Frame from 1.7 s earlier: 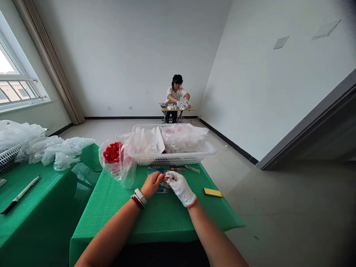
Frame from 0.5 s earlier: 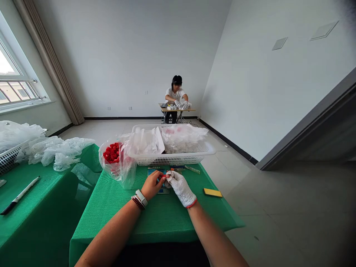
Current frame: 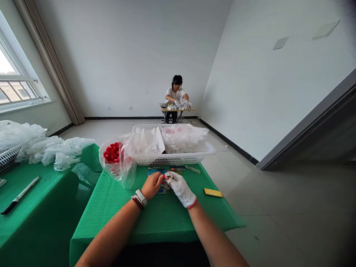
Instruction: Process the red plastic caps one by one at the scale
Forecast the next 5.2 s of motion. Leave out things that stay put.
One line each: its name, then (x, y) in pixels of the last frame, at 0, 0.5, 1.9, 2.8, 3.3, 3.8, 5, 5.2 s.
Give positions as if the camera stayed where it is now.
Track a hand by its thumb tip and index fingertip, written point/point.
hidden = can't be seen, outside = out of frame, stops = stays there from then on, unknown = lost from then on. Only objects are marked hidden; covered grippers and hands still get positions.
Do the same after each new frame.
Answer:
left hand: (163, 174)/(162, 183) (162, 173)/(160, 184) (163, 175)/(163, 180) (164, 176)/(164, 177) (163, 175)/(162, 181) (166, 179)/(166, 175) (165, 174)/(163, 184) (167, 177)/(166, 181)

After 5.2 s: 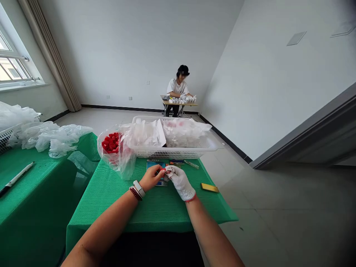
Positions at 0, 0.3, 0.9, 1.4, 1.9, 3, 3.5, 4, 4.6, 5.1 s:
red plastic cap: (165, 172) (164, 169) (164, 169) (163, 168) (152, 132) (151, 120) (164, 128) (168, 110) (175, 83) hidden
small white plastic bag: hidden hidden hidden hidden hidden hidden (179, 125) (192, 149) (196, 94) (185, 121)
left hand: (166, 170)/(164, 174) (165, 170)/(164, 172) (167, 172)/(166, 170) (166, 172)/(163, 173) (156, 134)/(154, 134) (154, 122)/(153, 121) (164, 130)/(162, 131) (175, 148)/(169, 147) (176, 88)/(179, 85) (171, 130)/(180, 130)
right hand: (167, 170)/(167, 174) (167, 168)/(168, 173) (167, 167)/(168, 172) (174, 164)/(170, 168) (174, 129)/(173, 133) unknown

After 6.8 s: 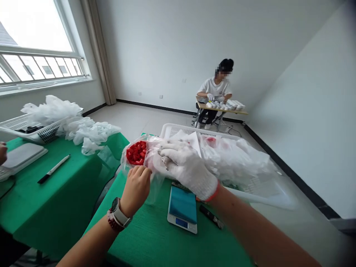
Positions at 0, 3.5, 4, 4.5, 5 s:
red plastic cap: hidden hidden (183, 197) (182, 205) (182, 205)
left hand: (150, 174)/(153, 176) (152, 192)/(149, 177) (143, 168)/(146, 163) (154, 199)/(153, 189) (166, 227)/(170, 222)

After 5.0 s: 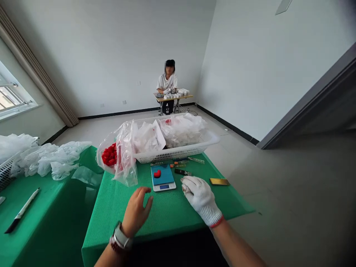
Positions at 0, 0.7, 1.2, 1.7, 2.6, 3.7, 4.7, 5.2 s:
red plastic cap: (157, 174) (158, 175) (157, 175) (157, 171) (160, 165) (161, 164) (171, 185) (167, 171)
small black cutter: (182, 172) (182, 172) (182, 172) (180, 172) (172, 160) (178, 160) (172, 166) (172, 169)
left hand: (150, 194)/(152, 189) (156, 172)/(154, 170) (160, 177)/(157, 175) (157, 172)/(159, 171) (160, 166)/(161, 165) (159, 167)/(161, 165) (169, 184)/(171, 182) (168, 173)/(166, 170)
right hand: (185, 186)/(180, 181) (189, 181)/(185, 175) (186, 182)/(184, 173) (185, 175)/(184, 172) (171, 163)/(168, 159) (178, 157)/(172, 167) (173, 162)/(172, 171) (172, 161)/(172, 171)

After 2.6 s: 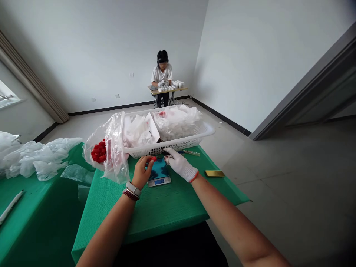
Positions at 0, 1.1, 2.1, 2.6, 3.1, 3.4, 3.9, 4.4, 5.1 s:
red plastic cap: (154, 159) (155, 159) (166, 179) (161, 166) (158, 164) (157, 163) (155, 163) (155, 161) (155, 160)
small black cutter: (166, 154) (172, 154) (166, 160) (166, 163) (167, 162) (167, 160) (166, 157) stops
left hand: (153, 161)/(155, 160) (153, 161)/(155, 159) (163, 179)/(166, 177) (162, 168)/(161, 165) (158, 167)/(159, 164) (157, 165)/(158, 164) (155, 164)/(156, 163) stops
right hand: (165, 157)/(162, 153) (173, 151)/(166, 161) (167, 156)/(167, 165) (166, 155)/(166, 165) (168, 154)/(167, 164) (169, 151)/(166, 162) (169, 151)/(164, 158) (169, 153)/(165, 162) unknown

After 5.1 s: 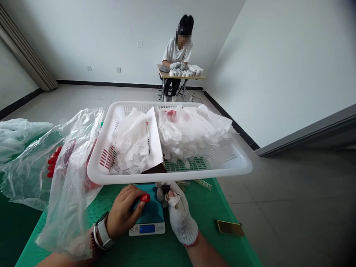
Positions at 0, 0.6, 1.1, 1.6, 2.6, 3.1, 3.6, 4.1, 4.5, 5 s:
red plastic cap: (145, 198) (143, 198) (143, 199) (148, 201) (148, 226) (143, 220) (149, 227) (153, 238) (147, 220) (149, 215)
small black cutter: (166, 190) (167, 186) (170, 190) (170, 195) (159, 199) (158, 200) (161, 201) (160, 202) (175, 203) (169, 201)
left hand: (143, 200)/(148, 198) (140, 200)/(145, 198) (142, 200)/(146, 199) (147, 204)/(151, 199) (144, 228)/(156, 221) (137, 217)/(147, 220) (146, 230)/(154, 224) (150, 242)/(157, 233) (143, 224)/(150, 220) (146, 219)/(152, 212)

